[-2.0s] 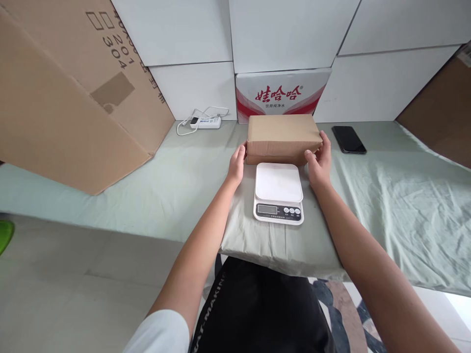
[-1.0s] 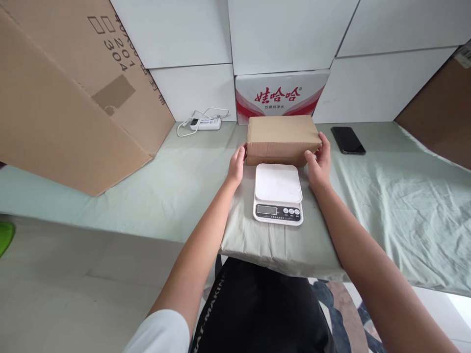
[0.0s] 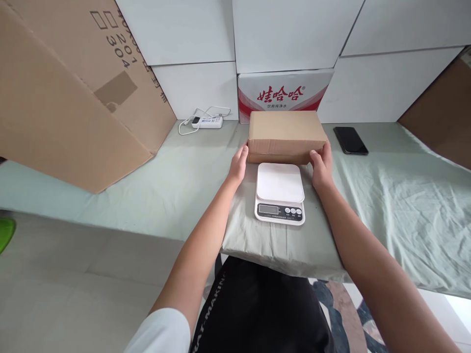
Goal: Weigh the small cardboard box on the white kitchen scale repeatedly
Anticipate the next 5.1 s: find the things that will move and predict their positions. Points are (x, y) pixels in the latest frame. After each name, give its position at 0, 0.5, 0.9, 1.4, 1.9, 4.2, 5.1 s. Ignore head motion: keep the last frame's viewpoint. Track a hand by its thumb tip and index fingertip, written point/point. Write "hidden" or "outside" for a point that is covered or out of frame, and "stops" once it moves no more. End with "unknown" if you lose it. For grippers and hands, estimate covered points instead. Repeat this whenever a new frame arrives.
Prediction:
small brown cardboard box: (287, 136) (296, 157) (297, 161) (298, 162) (298, 161) (307, 113) (288, 138)
left hand: (246, 141)/(254, 137) (241, 185)/(250, 162) (241, 186)/(250, 163) (244, 188)/(251, 164) (232, 185)/(230, 154) (234, 142)/(250, 126) (249, 144)/(256, 139)
right hand: (309, 150)/(313, 133) (317, 190)/(348, 158) (321, 190)/(348, 159) (327, 188)/(348, 159) (352, 187)/(370, 158) (347, 141)/(362, 107) (314, 145)/(322, 134)

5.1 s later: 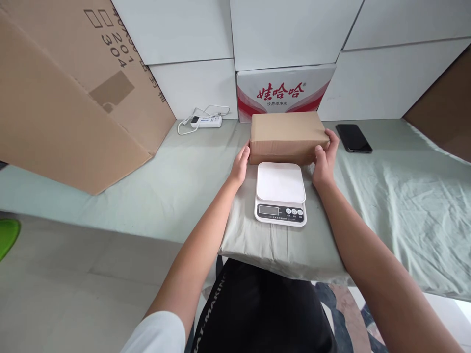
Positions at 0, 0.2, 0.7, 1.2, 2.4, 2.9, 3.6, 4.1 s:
small brown cardboard box: (288, 137) (288, 137) (288, 137) (288, 138) (288, 137) (299, 132) (297, 163) (297, 163)
left hand: (248, 144)/(256, 139) (247, 144)/(255, 139) (248, 144)/(256, 139) (238, 141)/(240, 136) (246, 143)/(254, 138) (237, 159)/(249, 138) (238, 188)/(250, 165) (236, 186)/(246, 163)

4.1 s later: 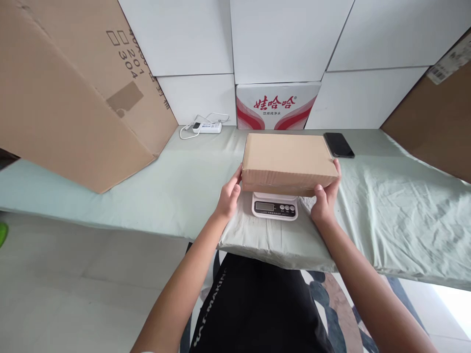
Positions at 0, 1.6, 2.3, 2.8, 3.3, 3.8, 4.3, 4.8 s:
small brown cardboard box: (288, 165) (297, 143) (280, 141) stops
left hand: (236, 183)/(244, 164) (238, 162)/(248, 149) (246, 145)/(253, 144) (246, 147)/(252, 147) (210, 139)/(219, 136) (210, 139)/(218, 136) (214, 139)/(223, 137) (231, 143)/(237, 140)

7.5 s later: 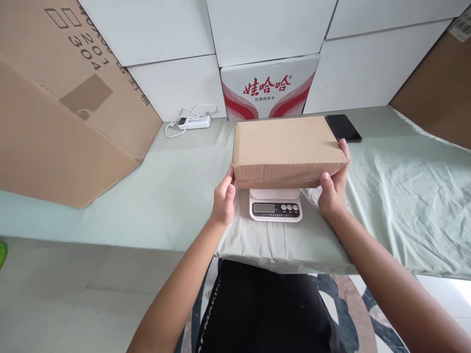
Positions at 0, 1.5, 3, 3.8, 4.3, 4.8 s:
small brown cardboard box: (288, 154) (287, 154) (280, 132) stops
left hand: (230, 182)/(236, 158) (224, 179)/(230, 157) (237, 141)/(247, 138) (212, 135)/(220, 131) (208, 136)/(221, 133) (245, 147)/(233, 127)
right hand: (321, 177)/(336, 141) (329, 177)/(338, 142) (299, 145)/(312, 119) (319, 140)/(334, 113) (316, 144)/(332, 119) unknown

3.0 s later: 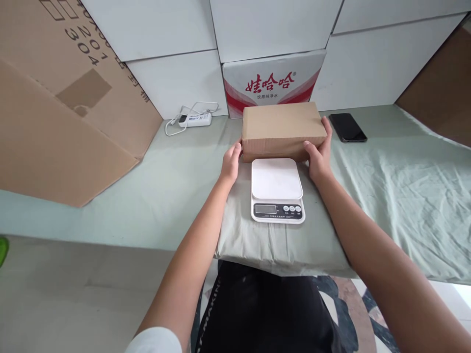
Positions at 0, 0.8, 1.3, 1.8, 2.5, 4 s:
small brown cardboard box: (283, 130) (283, 133) (283, 133) (283, 133) (281, 133) (288, 156)
left hand: (239, 140)/(249, 137) (213, 134)/(222, 129) (209, 134)/(222, 131) (247, 146)/(235, 126) (250, 148)/(250, 147) (241, 183)/(244, 183)
right hand: (303, 144)/(316, 117) (323, 140)/(340, 112) (320, 144)/(337, 118) unknown

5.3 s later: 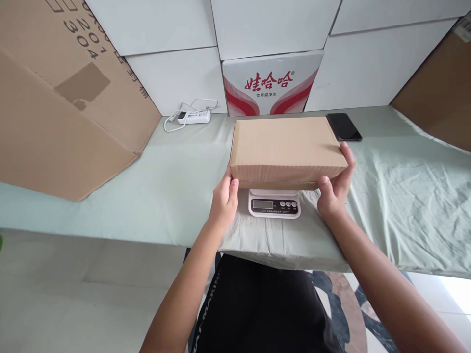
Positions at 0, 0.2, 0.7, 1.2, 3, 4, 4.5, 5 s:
small brown cardboard box: (286, 155) (286, 155) (286, 155) (286, 154) (288, 154) (287, 154) (289, 152) (292, 97)
left hand: (236, 176)/(241, 170) (236, 177)/(240, 168) (234, 177)/(237, 164) (198, 179)/(203, 156) (220, 180)/(233, 166) (220, 179)/(230, 163) (229, 180)/(240, 163) (230, 121)/(245, 113)
right hand: (316, 187)/(339, 147) (316, 188)/(337, 145) (319, 186)/(340, 145) (365, 167)/(360, 145) (341, 170)/(340, 142) (344, 174)/(342, 143) (339, 172)/(339, 142) (324, 125)/(348, 77)

